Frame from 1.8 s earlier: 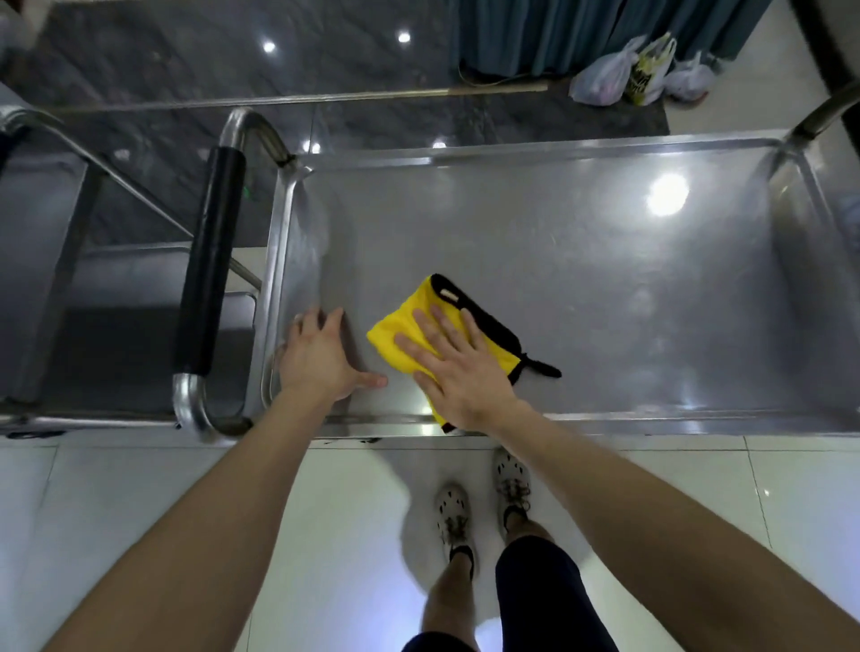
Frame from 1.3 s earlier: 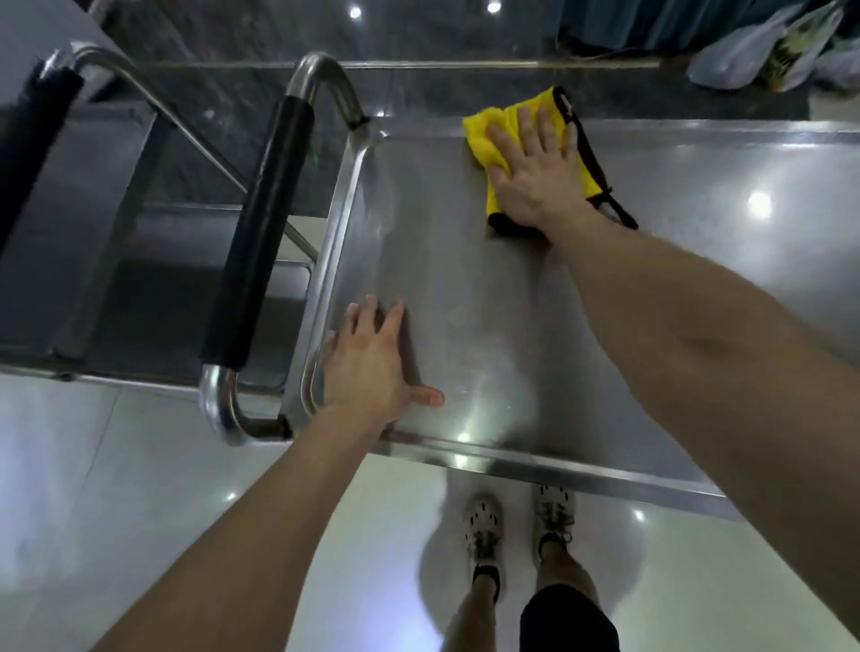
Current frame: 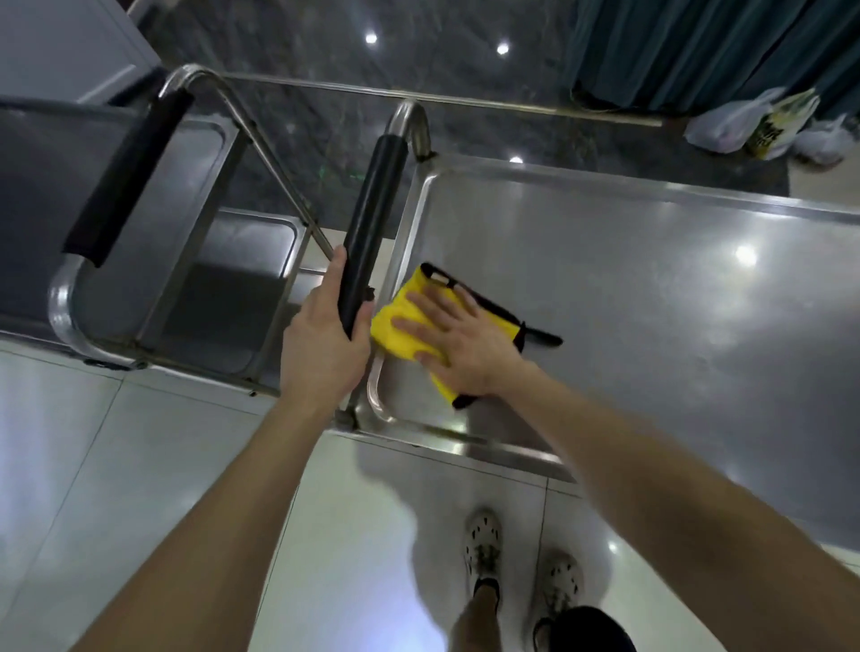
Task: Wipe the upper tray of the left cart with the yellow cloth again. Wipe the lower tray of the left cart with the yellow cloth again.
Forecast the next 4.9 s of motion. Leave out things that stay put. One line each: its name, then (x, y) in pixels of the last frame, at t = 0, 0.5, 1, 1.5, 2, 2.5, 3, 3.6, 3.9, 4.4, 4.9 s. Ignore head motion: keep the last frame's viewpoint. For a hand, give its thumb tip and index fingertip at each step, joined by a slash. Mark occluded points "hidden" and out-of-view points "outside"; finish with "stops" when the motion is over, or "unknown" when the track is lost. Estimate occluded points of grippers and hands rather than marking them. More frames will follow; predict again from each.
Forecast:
yellow cloth with black trim: (446, 331) (444, 257) (471, 429) outside outside (396, 628) (454, 512) (476, 435) (473, 433) (453, 365) (525, 410)
left hand: (368, 302)/(335, 243) (365, 298)/(338, 242) (371, 331)/(336, 305) (470, 590)/(462, 584) outside (361, 626)/(341, 600) (423, 475)/(413, 469) (402, 441)/(378, 440) (396, 397)/(398, 417) (391, 395)/(387, 411) (393, 392)/(385, 410)
right hand: (421, 355)/(401, 320) (402, 269)/(402, 235) (454, 469)/(423, 427) outside/(491, 616) outside/(427, 605) (462, 637)/(460, 618) (505, 506)/(507, 506) (457, 440)/(463, 412) (444, 435)/(457, 403) (417, 371)/(435, 341) (494, 407)/(511, 381)

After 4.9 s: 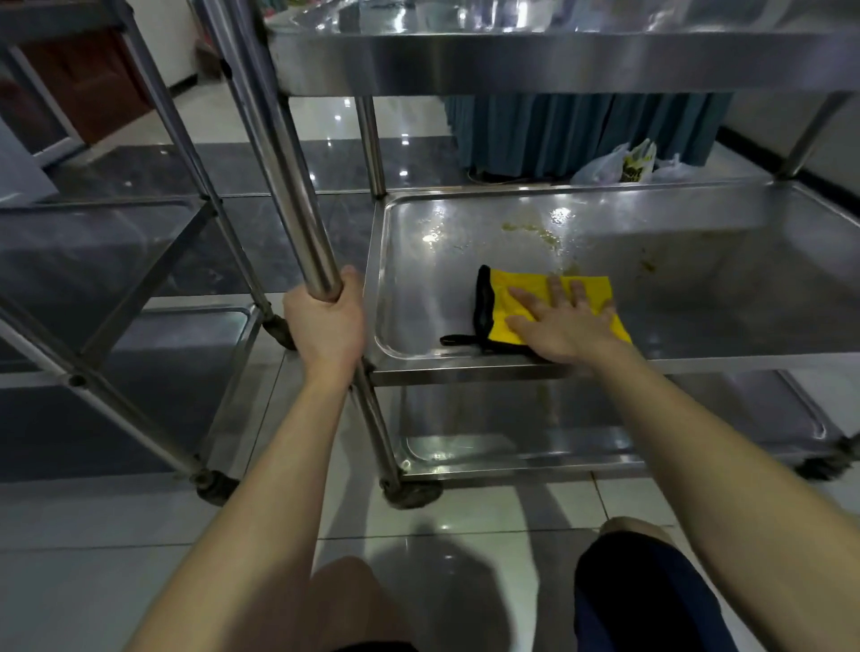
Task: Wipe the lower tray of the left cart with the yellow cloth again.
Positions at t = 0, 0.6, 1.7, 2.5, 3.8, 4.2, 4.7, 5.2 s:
yellow cloth with black trim: (551, 312) (481, 312) (667, 302) (728, 291) (768, 291) (820, 289) outside (836, 302)
left hand: (347, 267)/(336, 306) (347, 269)/(341, 309) (349, 262)/(335, 291) (539, 298)/(497, 281) (684, 286)/(624, 268) stops
right hand: (507, 315)/(517, 288) (438, 317)/(443, 288) (618, 292)/(635, 270) (691, 291)/(683, 263) (738, 288)/(728, 262) (775, 282)/(774, 261) outside (805, 299)/(788, 270)

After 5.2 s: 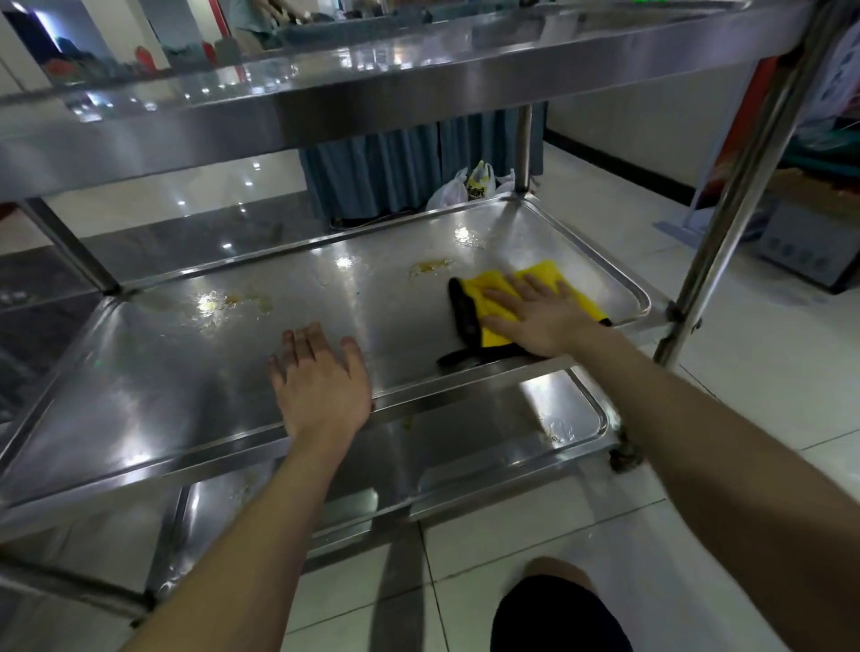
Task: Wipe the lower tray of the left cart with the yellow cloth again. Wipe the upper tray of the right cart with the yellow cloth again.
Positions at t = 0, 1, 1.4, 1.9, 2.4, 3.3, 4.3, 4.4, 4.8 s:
yellow cloth with black trim: (524, 312) (591, 298) (459, 322) (376, 321) (263, 367) (172, 437) outside outside outside
left hand: (343, 342)/(307, 329) (341, 345)/(303, 322) (269, 346)/(247, 330) (158, 393)/(145, 381) (31, 420)/(4, 422) (18, 432)/outside (357, 193)/(371, 210) (648, 22)/(602, 83) outside
right hand: (487, 318)/(489, 287) (546, 302)/(556, 275) (412, 337)/(422, 301) (319, 335)/(339, 302) (203, 395)/(218, 355) (97, 491)/(123, 430) outside outside unknown

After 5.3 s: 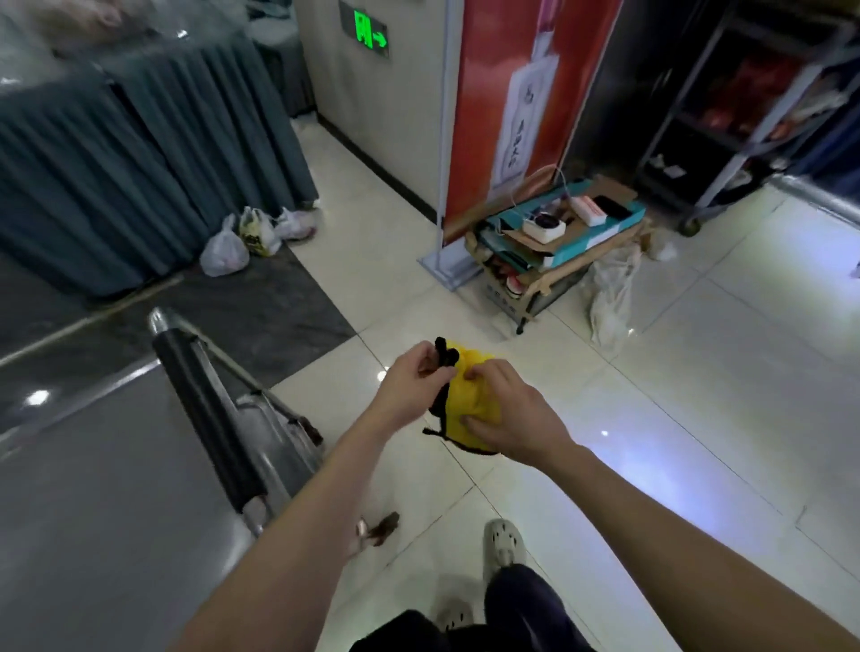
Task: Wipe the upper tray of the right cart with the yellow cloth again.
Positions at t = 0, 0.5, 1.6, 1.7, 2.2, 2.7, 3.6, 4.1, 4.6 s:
yellow cloth with black trim: (465, 397) (315, 307) (97, 249) (71, 255) outside outside (183, 434) (194, 441) (258, 498)
left hand: (452, 370)/(441, 373) (314, 286)/(308, 281) (91, 240)/(58, 246) (82, 252)/(29, 270) (65, 325)/(43, 339) (49, 321)/(52, 326) (212, 418)/(213, 434) (232, 395)/(251, 390) (252, 395)/(264, 389)
right hand: (462, 421)/(467, 380) (326, 283)/(307, 267) (82, 238)/(70, 247) (47, 249)/(48, 253) outside outside (150, 453)/(137, 483) (208, 421)/(216, 445) (279, 463)/(289, 500)

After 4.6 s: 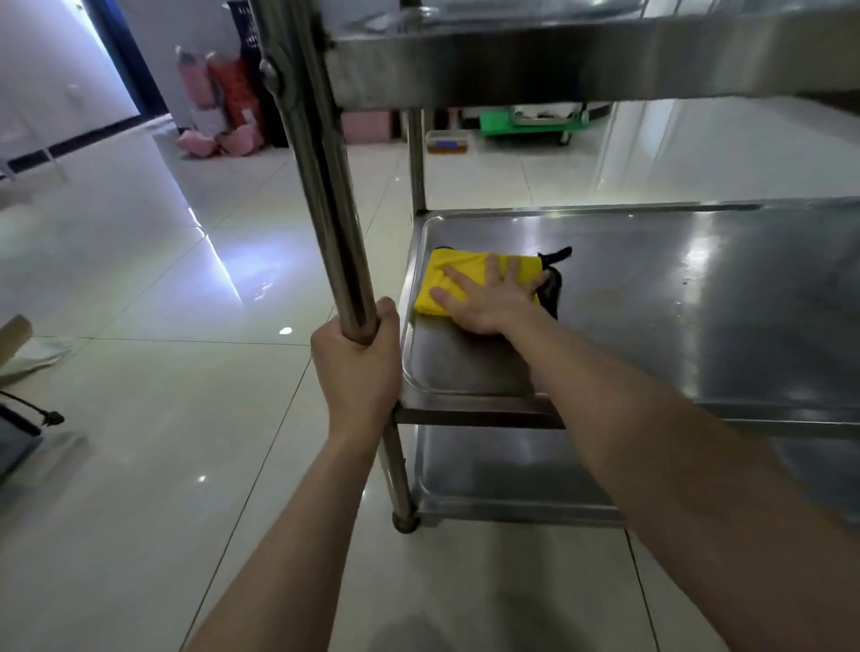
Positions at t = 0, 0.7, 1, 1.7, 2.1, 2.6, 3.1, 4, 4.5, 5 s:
yellow cloth with black trim: (486, 285) (492, 357) (602, 320) (476, 340) (682, 354) (673, 357) (619, 262) (767, 350) (794, 354) outside
left hand: (384, 306)/(365, 355) (381, 301)/(366, 345) (382, 312)/(366, 352) (382, 306)/(369, 350) (390, 302)/(338, 323) (546, 349)/(497, 315) (559, 353)/(507, 309) (581, 313)/(534, 285) (661, 318)/(616, 287) (680, 328)/(638, 285)
right hand: (434, 289)/(452, 265) (449, 376)/(447, 337) (548, 330)/(557, 298) (429, 362)/(426, 322) (635, 370)/(627, 330) (630, 374)/(621, 329) (567, 266)/(570, 240) (727, 367)/(706, 326) (766, 364)/(740, 326) (802, 278)/(818, 260)

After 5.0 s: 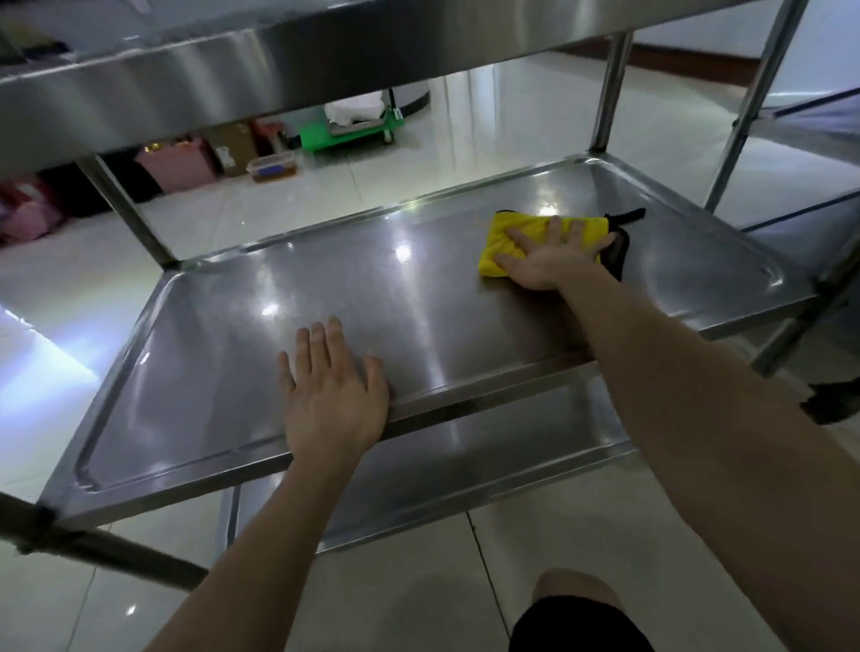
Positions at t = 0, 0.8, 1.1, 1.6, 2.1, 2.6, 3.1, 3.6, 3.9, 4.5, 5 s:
yellow cloth with black trim: (551, 247) (616, 307) (609, 304) (688, 241) (590, 240) (601, 298) (672, 278) (567, 194) (526, 237) (603, 311) (490, 258)
left hand: (364, 352)/(327, 317) (394, 329)/(353, 302) (510, 298)/(471, 275) (519, 310)/(477, 276) (514, 308)/(470, 280) (520, 312)/(484, 289) (525, 312)/(484, 291) (519, 309)/(486, 278) (508, 300)/(471, 275) (347, 337)/(319, 334) (325, 359)/(289, 333)
right hand: (494, 256)/(515, 232) (576, 320)/(571, 282) (573, 314)/(570, 282) (645, 246)/(645, 221) (552, 251)/(551, 225) (565, 310)/(563, 277) (636, 293)/(633, 261) (526, 211)/(528, 191) (498, 258)/(486, 234) (580, 334)/(550, 301) (447, 276)/(447, 248)

